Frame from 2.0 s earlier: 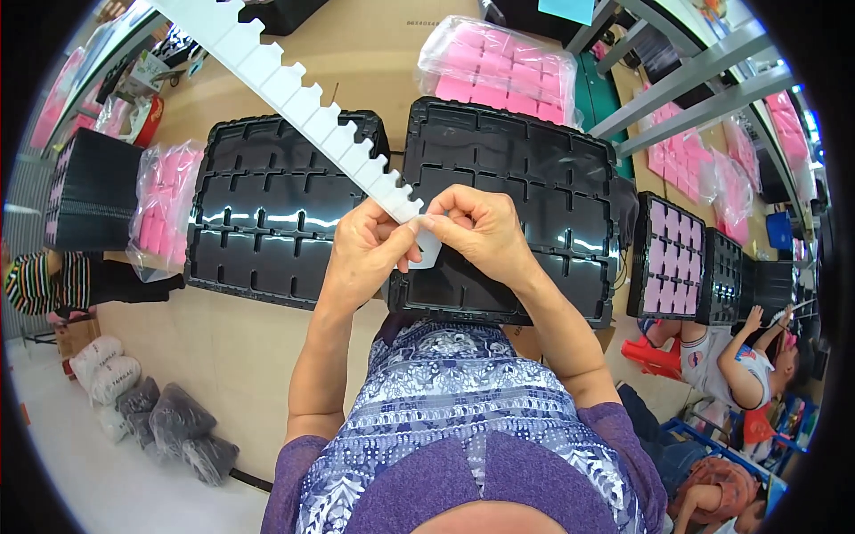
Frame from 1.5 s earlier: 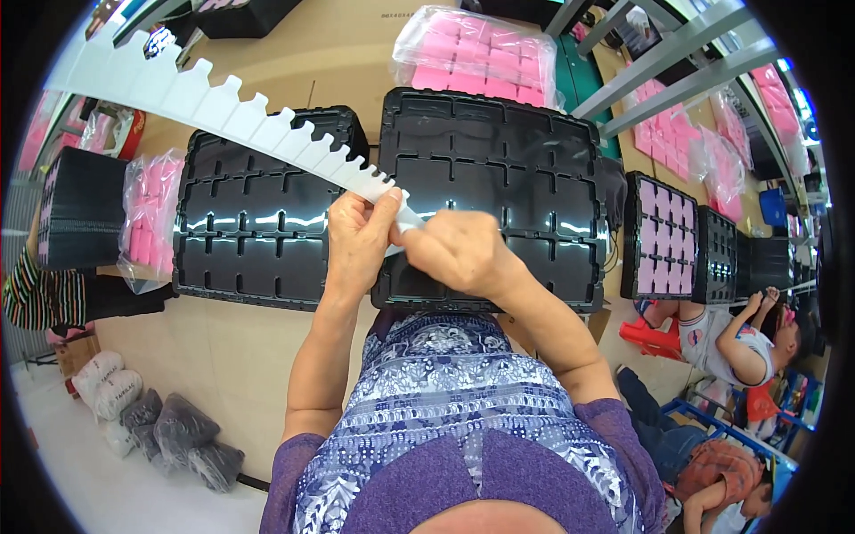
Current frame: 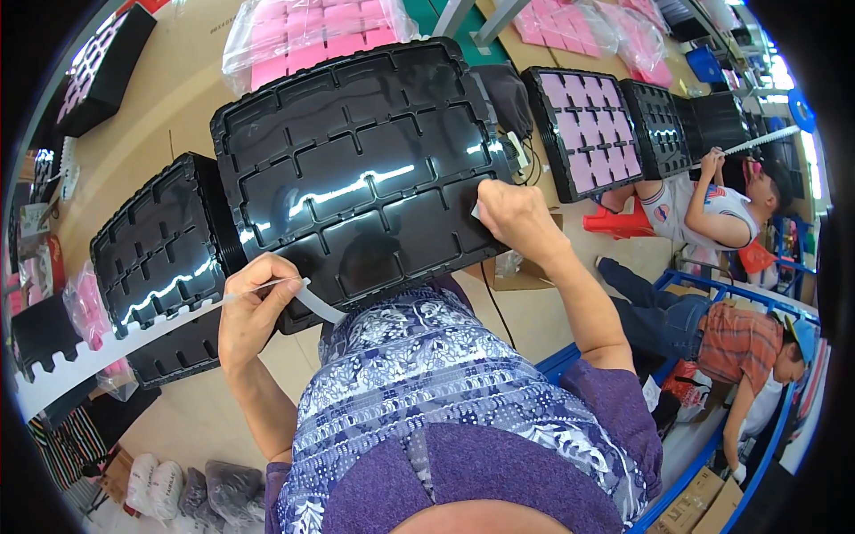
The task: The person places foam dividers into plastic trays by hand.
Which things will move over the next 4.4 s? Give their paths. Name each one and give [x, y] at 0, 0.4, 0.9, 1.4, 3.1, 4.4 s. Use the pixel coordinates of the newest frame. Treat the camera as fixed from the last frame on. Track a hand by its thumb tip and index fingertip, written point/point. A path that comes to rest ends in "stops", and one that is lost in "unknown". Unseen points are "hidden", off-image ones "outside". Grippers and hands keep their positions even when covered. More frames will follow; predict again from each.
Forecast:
long white notched tape strip: [140, 338] [139, 348] [125, 299] [116, 259] [131, 338] [52, 308]
small white tape piece: [477, 211] [492, 190] [356, 256] hidden hidden hidden
left hand: [298, 282]/[293, 284] [299, 281]/[294, 281] [285, 267]/[278, 257] [268, 253]/[280, 263] [246, 319]/[241, 312] [281, 113]/[281, 90]
right hand: [480, 206]/[491, 205] [500, 186]/[508, 192] [326, 239]/[313, 244] [288, 268]/[291, 268] [586, 194]/[583, 207] [346, 78]/[338, 69]

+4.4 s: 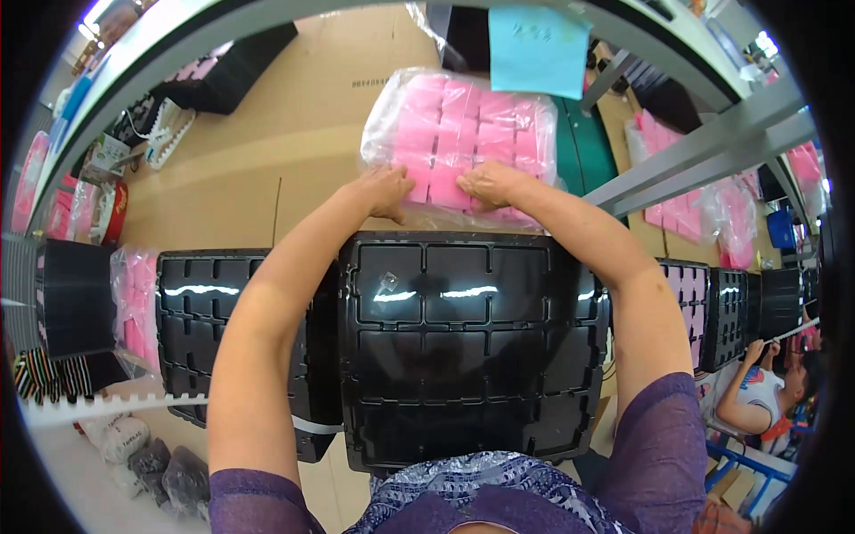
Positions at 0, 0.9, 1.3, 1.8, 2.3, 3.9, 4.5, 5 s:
pink foam divider sheet with cross cutouts: [468, 140] [453, 125] [448, 142] [476, 262] [482, 296] [474, 341] [476, 351] [474, 354]
left hand: [400, 220]/[407, 193] [399, 143]/[395, 144] [365, 126]/[366, 123] [370, 330]/[373, 320] [361, 368]/[365, 363] [358, 434]/[365, 432] [362, 447]/[372, 442] [364, 449]/[372, 442]
right hand: [472, 203]/[466, 189] [445, 168]/[457, 149] [524, 148]/[522, 141] [584, 299]/[577, 286] [597, 336]/[602, 328] [581, 398]/[586, 408] [576, 411]/[583, 421] [575, 412]/[582, 423]

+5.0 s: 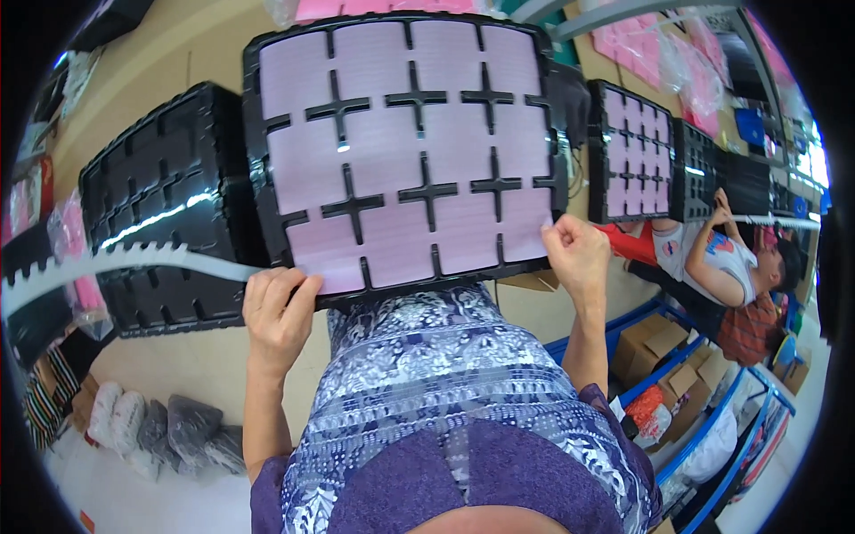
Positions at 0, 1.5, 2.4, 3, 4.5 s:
left hand: [308, 291]/[313, 277] [309, 288]/[315, 272] [326, 272]/[334, 242] [351, 193]/[312, 144] [305, 223]/[242, 173]
right hand: [547, 227]/[558, 242] [546, 230]/[558, 248] [520, 269]/[536, 226] [513, 220]/[524, 187] [535, 204]/[569, 160]

